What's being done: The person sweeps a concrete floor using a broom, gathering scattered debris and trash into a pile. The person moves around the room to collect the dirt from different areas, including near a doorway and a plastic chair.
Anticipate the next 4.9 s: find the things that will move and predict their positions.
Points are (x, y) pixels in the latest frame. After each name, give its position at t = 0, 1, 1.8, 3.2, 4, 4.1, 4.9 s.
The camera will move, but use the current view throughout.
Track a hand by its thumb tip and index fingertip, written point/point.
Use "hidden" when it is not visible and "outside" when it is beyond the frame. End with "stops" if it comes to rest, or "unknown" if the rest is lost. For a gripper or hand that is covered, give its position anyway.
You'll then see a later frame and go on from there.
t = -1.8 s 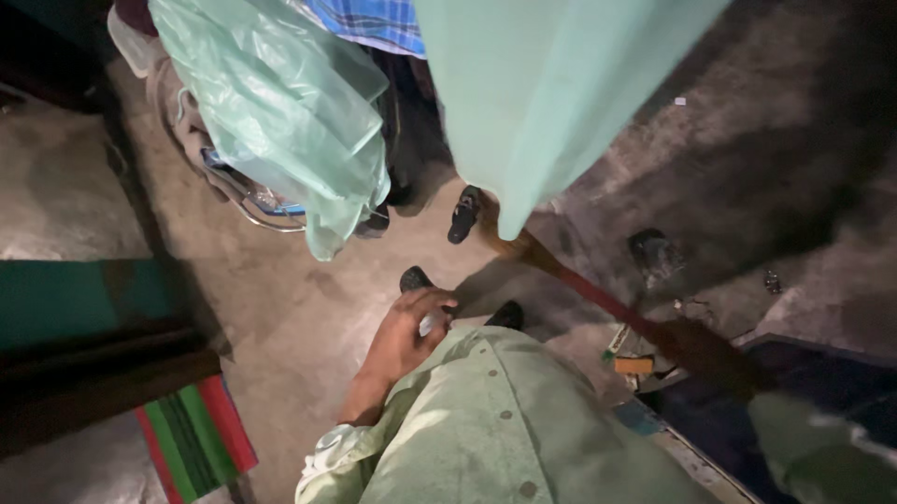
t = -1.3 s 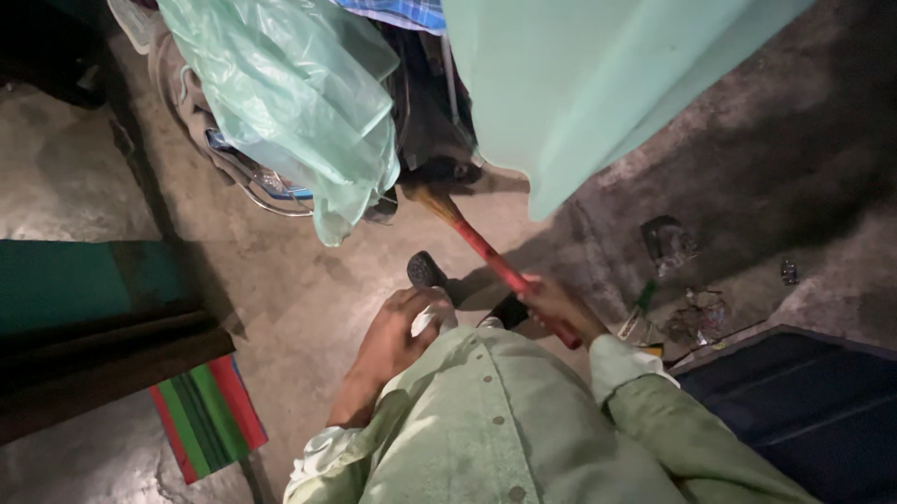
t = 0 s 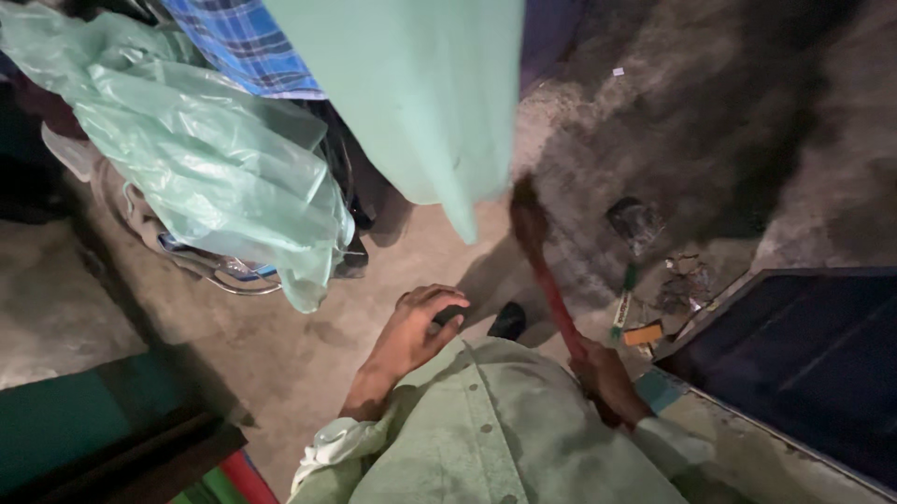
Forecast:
grass broom with red handle: (547, 283) (509, 245) (569, 298) (409, 436) (628, 444) (600, 463) (651, 448)
pale green curtain: (421, 91) (205, 117) (318, 83) (423, 158) stops
left hand: (460, 323)/(465, 303) (403, 209)/(379, 156) (452, 179)/(451, 122) outside outside outside outside
right hand: (572, 360)/(568, 335) (548, 305)/(549, 304) (574, 390)/(572, 376) outside/(489, 496) outside outside outside

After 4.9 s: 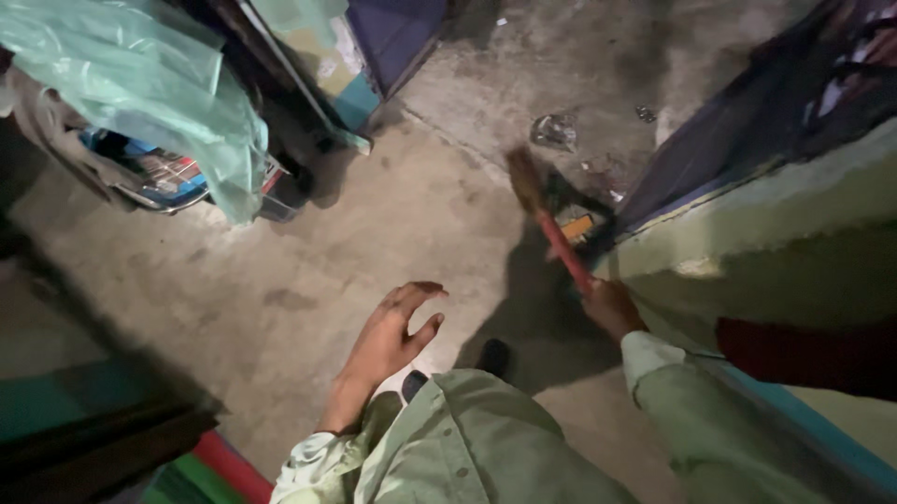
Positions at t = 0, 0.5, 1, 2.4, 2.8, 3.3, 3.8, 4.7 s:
grass broom with red handle: (551, 230) (505, 316) (528, 233) (527, 184) (471, 244) (504, 167) (435, 221) (485, 201)
small orange carton: (576, 227) hidden hidden hidden (573, 60) (601, 143) stops
long green and white wrapper: (549, 201) (549, 201) (549, 201) hidden (538, 15) (558, 91) stops
long green and white wrapper: hidden hidden hidden hidden (544, 71) (568, 165) stops
crumpled pink wrapper: (605, 179) (605, 179) hidden hidden (575, 89) (599, 149) (610, 176) (610, 176)
left hand: (438, 322)/(442, 294) (400, 329)/(406, 304) (292, 321)/(298, 300) (378, 155)/(397, 143) (421, 95)/(440, 91) outside outside outside
right hand: (582, 290)/(586, 286) (582, 374)/(588, 372) (525, 328)/(542, 301) (489, 234)/(514, 230) (399, 292)/(421, 307) (449, 197)/(476, 205) (365, 241)/(384, 255) (417, 242)/(438, 252)

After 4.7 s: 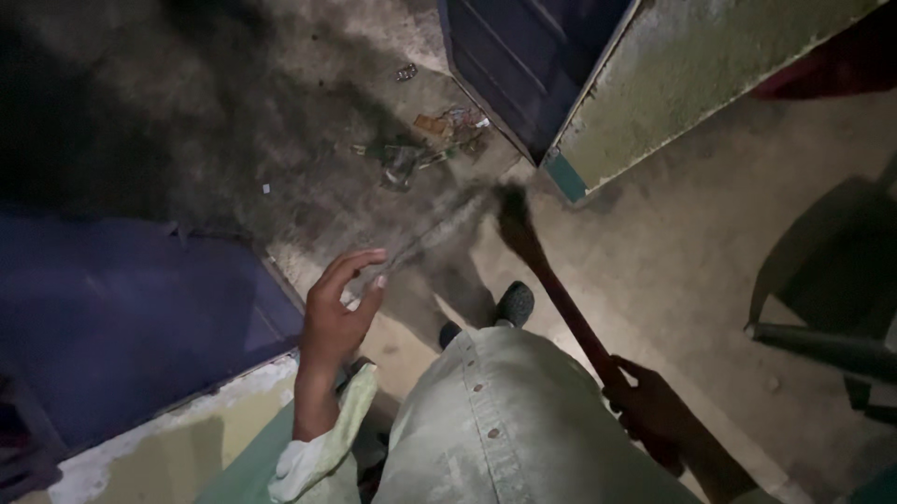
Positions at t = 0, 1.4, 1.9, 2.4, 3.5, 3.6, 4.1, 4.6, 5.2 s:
grass broom with red handle: (556, 291) (342, 217) (325, 255) (318, 230) (289, 203) (280, 245) (305, 189) (234, 206) (248, 106)
crumpled silver wrapper: (398, 165) (398, 165) (398, 165) (313, 101) (421, 112) stops
long green and white wrapper: (364, 150) (364, 150) (364, 150) (262, 139) (286, 58) hidden hidden hidden hidden
left hand: (381, 282)/(379, 253) (192, 190)/(193, 175) (170, 212)/(169, 192) (171, 232)/(174, 214) (127, 272)/(131, 257) (123, 269)/(127, 253) (107, 292)/(110, 279) (105, 222)/(108, 214) (56, 157)/(66, 151)
right hand: (606, 384)/(608, 358) (396, 305)/(403, 295) (374, 287)/(371, 276) (377, 281)/(373, 262) (349, 250)/(351, 238) (351, 269)/(350, 263) (325, 230)/(336, 226) (293, 218)/(294, 214) (286, 163)/(296, 162)

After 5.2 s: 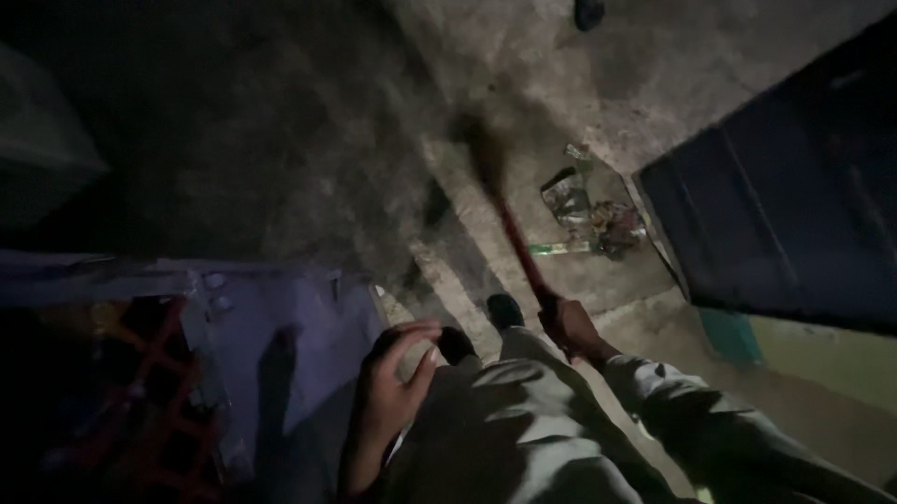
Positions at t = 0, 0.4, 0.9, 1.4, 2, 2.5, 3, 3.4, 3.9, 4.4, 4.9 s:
grass broom with red handle: (512, 231) (449, 315) (496, 264) (512, 288) (475, 255) (514, 172) (419, 182) (541, 83) (465, 70) (502, 40) (497, 164)
crumpled silver wrapper: (566, 196) (566, 196) (566, 196) (566, 196) (566, 196) (566, 196) (566, 196) (566, 196) (566, 196) (566, 196) (564, 127)
left hand: (433, 349)/(434, 334) (420, 336)/(423, 319) (414, 343)/(420, 324) (439, 266)/(439, 252) (490, 217)/(493, 206) (401, 188)/(406, 180) (428, 107)/(434, 97) (408, 14)/(411, 8) outside outside outside
right hand: (542, 311)/(544, 306) (512, 357)/(507, 341) (550, 357)/(541, 330) (556, 311)/(552, 300) (533, 302)/(516, 283) (529, 234)/(535, 241) (483, 221)/(464, 202) (535, 141)/(538, 138) (503, 132)/(506, 119) (446, 111)/(475, 121) (397, 170)/(407, 187)

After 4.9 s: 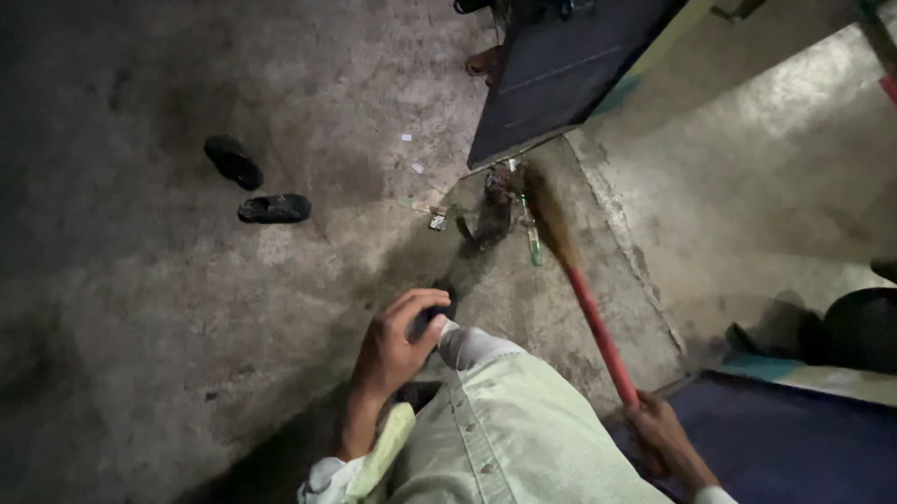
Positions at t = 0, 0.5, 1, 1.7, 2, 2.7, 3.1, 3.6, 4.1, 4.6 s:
grass broom with red handle: (582, 291) (500, 204) (461, 179) (481, 290) (528, 329) (532, 223) (547, 229) (449, 228) (411, 239) (357, 135)
crumpled silver wrapper: (488, 227) (468, 209) (450, 173) (450, 173) (450, 173) (450, 173) (450, 173) (386, 141) (343, 128) (343, 128)
small orange carton: hidden hidden hidden hidden hidden hidden hidden outside (290, 8) (290, 8)
long green and white wrapper: (531, 232) (528, 206) (469, 170) (469, 170) (469, 170) (440, 93) (321, 26) stops
crumpled pink wrapper: (500, 182) (463, 138) (373, 92) (373, 148) stops
left hand: (439, 318)/(441, 299) (339, 273)/(336, 260) (362, 170)/(367, 154) (245, 77)/(259, 65) (256, 90)/(269, 81) (338, 87)/(351, 79) (331, 100)/(344, 90) (322, 95)/(337, 86) (189, 57)/(205, 48) (124, 38)/(142, 29)
right hand: (619, 403)/(621, 390) (500, 257)/(505, 261) (492, 263)/(498, 255) (433, 388)/(463, 387) (483, 363)/(492, 367) (485, 337)/(516, 316) (497, 273)/(514, 277) (398, 345)/(429, 331) (372, 271)/(382, 278) (348, 245)/(364, 225)

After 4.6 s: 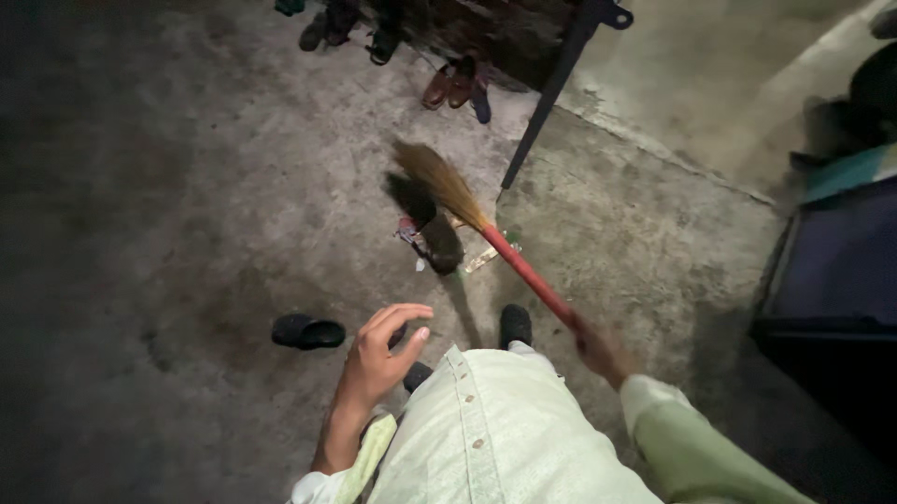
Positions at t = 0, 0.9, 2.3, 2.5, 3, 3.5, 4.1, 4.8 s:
grass broom with red handle: (498, 241) (563, 274) (481, 209) (548, 258) (390, 232) (367, 206) (399, 248) (410, 174)
crumpled silver wrapper: (442, 248) (442, 248) (442, 248) (442, 248) (374, 246) (288, 226) stops
small orange carton: (545, 200) (545, 200) (545, 200) (545, 200) (323, 163) (103, 126) (100, 115) (100, 115)
long green and white wrapper: (481, 258) (481, 258) (481, 258) (481, 258) (406, 233) (147, 147) (118, 125) (118, 125)
long green and white wrapper: (379, 171) (379, 171) (379, 171) (379, 171) (379, 171) (176, 144) (120, 123) (120, 123)
small blister pack: (515, 250) (515, 250) (448, 169) (435, 155) hidden hidden hidden hidden
left hand: (424, 331)/(427, 311) (414, 275)/(415, 260) (397, 292)/(394, 276) (404, 284)/(404, 268) (316, 333)/(316, 316) (251, 321)/(252, 303) (236, 370)/(239, 357) (213, 291)/(213, 279)
right hand: (577, 337)/(571, 310) (554, 328)/(561, 334) (549, 310)/(548, 282) (599, 364)/(602, 341) (419, 290)/(423, 282) (442, 305)/(438, 271) (393, 295)/(399, 297) (441, 239)/(448, 221)

